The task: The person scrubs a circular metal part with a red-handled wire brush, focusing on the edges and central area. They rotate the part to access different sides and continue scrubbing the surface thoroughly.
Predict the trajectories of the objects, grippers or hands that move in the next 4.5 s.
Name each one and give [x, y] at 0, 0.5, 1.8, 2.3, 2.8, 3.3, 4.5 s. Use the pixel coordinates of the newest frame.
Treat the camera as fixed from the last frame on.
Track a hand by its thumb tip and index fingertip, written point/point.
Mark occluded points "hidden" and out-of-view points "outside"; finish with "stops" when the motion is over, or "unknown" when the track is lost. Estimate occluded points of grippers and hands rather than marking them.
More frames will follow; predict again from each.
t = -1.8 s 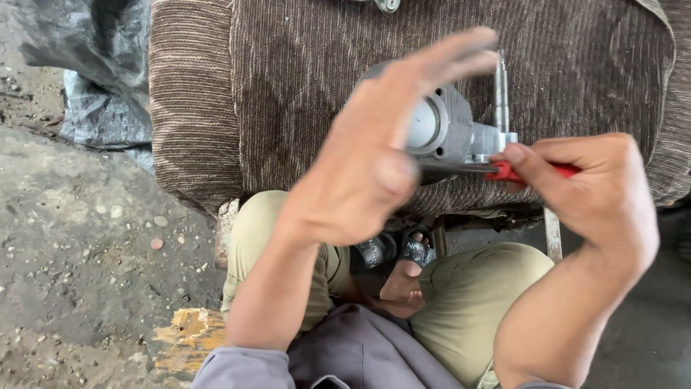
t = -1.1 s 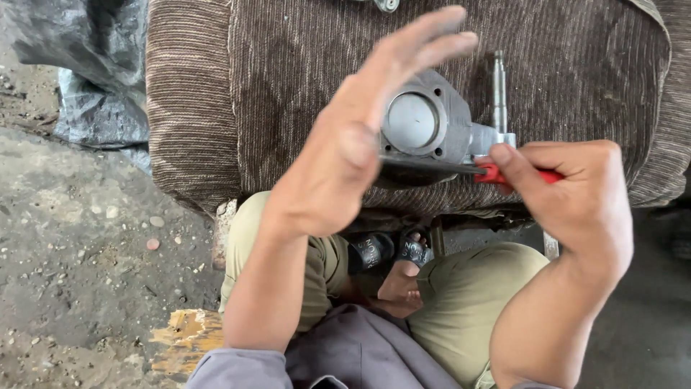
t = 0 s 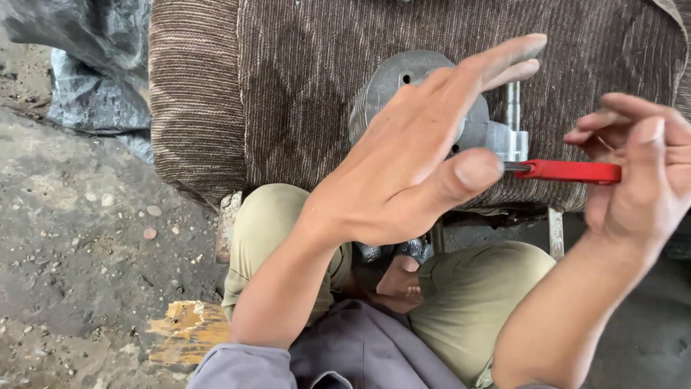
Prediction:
red-handled wire brush: [510, 168] [502, 177] [524, 180] [501, 178] [499, 177] [526, 188] [501, 160]
left hand: [481, 164]/[524, 41] [470, 143]/[510, 31] [361, 78]/[341, 30] [362, 78]/[336, 37] [361, 79]/[336, 39] [361, 81]/[336, 40] outside
right hand: [636, 121]/[615, 102] outside/[649, 213] outside/[660, 221] outside/[642, 224] [687, 189]/[645, 223] outside/[664, 228] outside/[668, 168]

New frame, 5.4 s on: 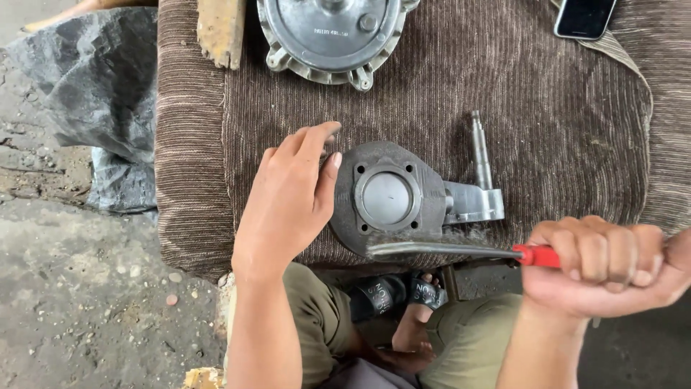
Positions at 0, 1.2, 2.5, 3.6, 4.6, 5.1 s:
left hand: [334, 160]/[334, 123] [330, 163]/[339, 127] [332, 164]/[338, 129] [334, 162]/[337, 129] [333, 159]/[336, 126] [340, 145]/[369, 100]
right hand: [690, 237]/[634, 286] outside/[636, 294] [675, 239]/[627, 293] [674, 234]/[629, 288] outside/[649, 284] [684, 236]/[639, 288]

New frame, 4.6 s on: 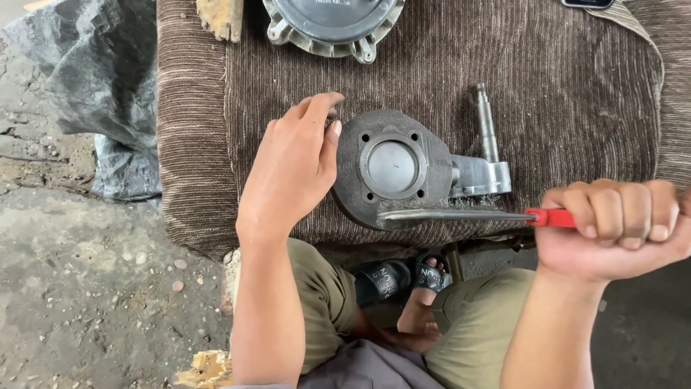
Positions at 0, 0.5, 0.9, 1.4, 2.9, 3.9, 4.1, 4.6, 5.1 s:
red-handled wire brush: [504, 216] [492, 218] [486, 218] [501, 217] [503, 218] [482, 217] [503, 218] [489, 217] [491, 215]
left hand: [334, 128]/[336, 94] [340, 110]/[369, 59] [346, 116]/[367, 92] [347, 113]/[357, 90] stops
right hand: outside/[652, 242] [689, 191]/[642, 247] [687, 193]/[635, 247] [686, 200]/[650, 246] outside/[651, 246] [682, 186]/[635, 247] outside/[648, 247] [686, 187]/[640, 246] outside/[645, 245]

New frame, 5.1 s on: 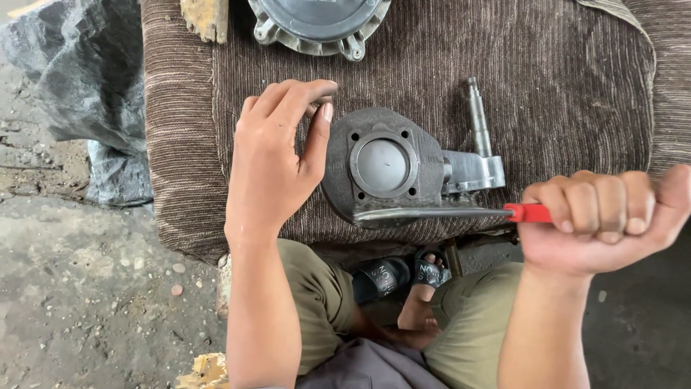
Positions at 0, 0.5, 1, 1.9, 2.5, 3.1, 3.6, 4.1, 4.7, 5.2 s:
red-handled wire brush: [483, 212] [500, 213] [481, 214] [475, 214] [488, 214] [485, 213] [498, 213] [490, 214] [478, 215] [489, 214]

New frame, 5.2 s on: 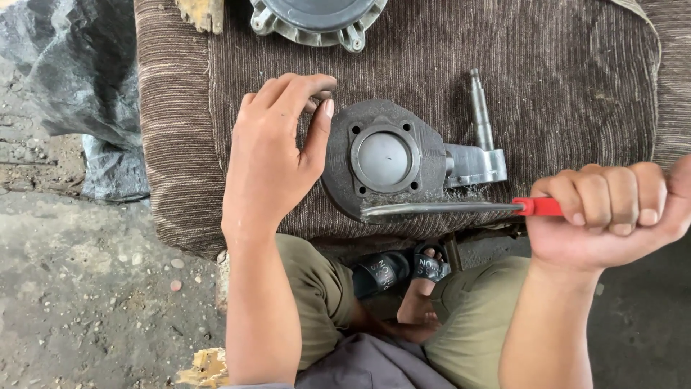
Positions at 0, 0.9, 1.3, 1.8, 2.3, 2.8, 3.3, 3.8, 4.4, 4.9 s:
red-handled wire brush: [491, 206] [490, 208] [491, 208] [481, 209] [459, 210] [478, 212] [480, 212] [460, 212] [484, 214] [463, 214]
right hand: [689, 166]/[644, 228] [688, 173]/[641, 233] [688, 169]/[644, 230] [675, 173]/[630, 235] [646, 167]/[613, 235] [676, 170]/[633, 233] [672, 174]/[630, 237] [643, 168]/[613, 232] [676, 171]/[633, 233] [644, 168]/[613, 230]

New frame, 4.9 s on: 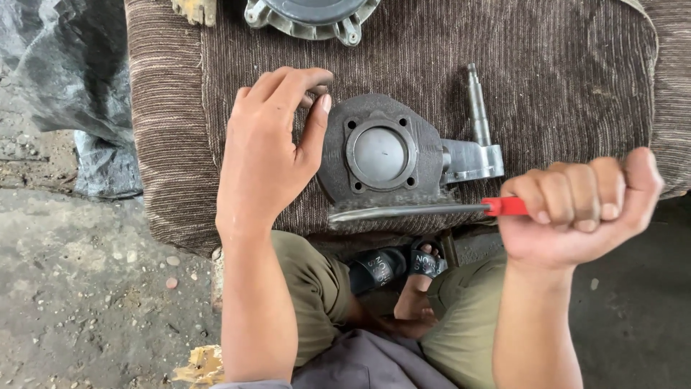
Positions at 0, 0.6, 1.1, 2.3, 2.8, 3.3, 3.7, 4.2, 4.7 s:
red-handled wire brush: [461, 209] [480, 215] [470, 215] [465, 204] [478, 202] [494, 201] [490, 201] [480, 202] [464, 204]
right hand: [644, 160]/[612, 224] [675, 160]/[632, 225] [672, 166]/[626, 228] [671, 174]/[618, 229] [683, 169]/[634, 224] [690, 167]/[645, 221] [684, 164]/[640, 220] [676, 167]/[629, 223] [666, 167]/[617, 228]

